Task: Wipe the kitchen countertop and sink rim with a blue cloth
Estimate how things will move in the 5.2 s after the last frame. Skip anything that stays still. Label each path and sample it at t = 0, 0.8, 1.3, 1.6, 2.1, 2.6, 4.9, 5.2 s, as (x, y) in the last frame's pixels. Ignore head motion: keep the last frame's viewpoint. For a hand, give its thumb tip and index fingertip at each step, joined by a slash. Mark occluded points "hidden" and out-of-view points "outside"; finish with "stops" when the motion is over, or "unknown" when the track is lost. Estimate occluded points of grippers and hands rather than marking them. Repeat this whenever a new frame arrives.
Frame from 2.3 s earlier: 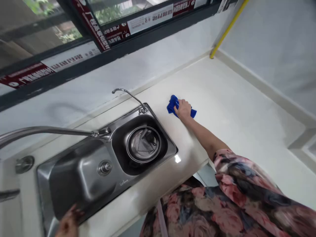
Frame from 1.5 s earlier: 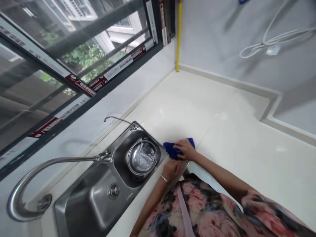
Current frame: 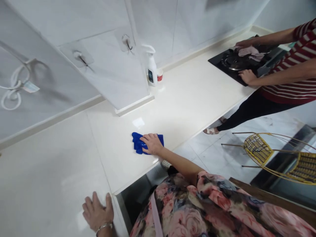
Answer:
blue cloth: (147, 143) (172, 119) (121, 142) (119, 151) (112, 130) (107, 108) (78, 119) (102, 120)
left hand: (106, 194)/(93, 194) (104, 199)/(95, 196) (111, 182)/(103, 177) (125, 157)/(113, 150) (115, 134)/(110, 127) (110, 111)/(108, 106) (83, 120)/(77, 120) (106, 124)/(101, 119)
right hand: (141, 149)/(140, 139) (166, 119)/(171, 114) (118, 150)/(116, 137) (147, 139)/(145, 134) (171, 147)/(167, 140) (173, 150)/(169, 141) unknown

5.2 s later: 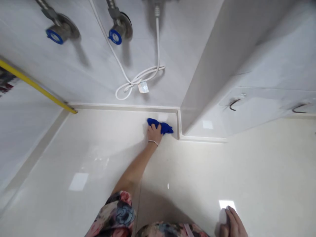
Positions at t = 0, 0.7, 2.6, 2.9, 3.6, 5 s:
blue cloth: (160, 126) (170, 177) (106, 116) (130, 120) (197, 185) (187, 178)
left hand: (161, 133)/(159, 125) (164, 182)/(171, 173) (115, 118)/(107, 113) (138, 126)/(132, 117) (198, 204)/(203, 183) (190, 190)/(193, 175)

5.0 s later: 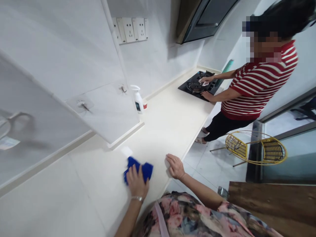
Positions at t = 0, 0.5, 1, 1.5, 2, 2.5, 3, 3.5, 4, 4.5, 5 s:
blue cloth: (138, 171) (138, 183) outside (144, 181) (142, 184) outside (121, 194) (110, 217) outside outside outside
left hand: (145, 176)/(141, 165) (138, 195)/(140, 179) outside (149, 194)/(148, 178) (141, 198)/(145, 182) outside (130, 201)/(124, 190) (79, 235)/(87, 220) outside outside (94, 233)/(81, 226)

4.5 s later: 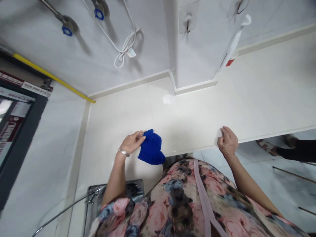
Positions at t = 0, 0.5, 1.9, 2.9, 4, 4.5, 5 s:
blue cloth: (151, 148) (140, 136) (185, 133) (150, 141) (134, 120) (99, 151) (130, 147)
left hand: (147, 139)/(146, 134) (149, 133)/(144, 125) (193, 145)/(201, 137) (162, 142)/(157, 134) (140, 119)/(140, 113) (105, 143)/(99, 142) (140, 144)/(135, 138)

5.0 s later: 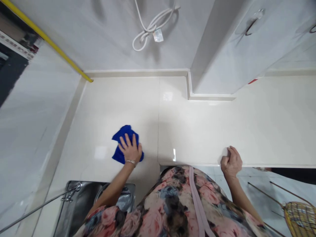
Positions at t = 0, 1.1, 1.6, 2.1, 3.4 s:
blue cloth: (127, 144) (154, 89) (101, 102) (82, 141) (188, 138)
left hand: (139, 143)/(133, 135) (161, 89)/(163, 83) (110, 98)/(107, 93) (88, 131)/(83, 129) (194, 145)/(202, 141)

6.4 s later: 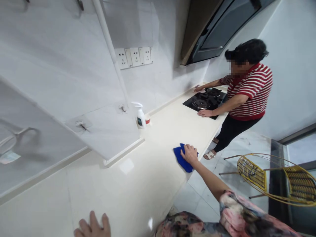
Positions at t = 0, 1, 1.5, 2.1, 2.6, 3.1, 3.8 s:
blue cloth: (184, 157) (146, 204) (189, 150) (141, 158) (136, 192) (177, 181) (88, 207)
right hand: (182, 150)/(184, 148) (143, 211)/(140, 197) (188, 147)/(191, 144) (135, 156)/(138, 154) (129, 202)/(127, 188) (172, 187)/(170, 178) (81, 220)/(75, 212)

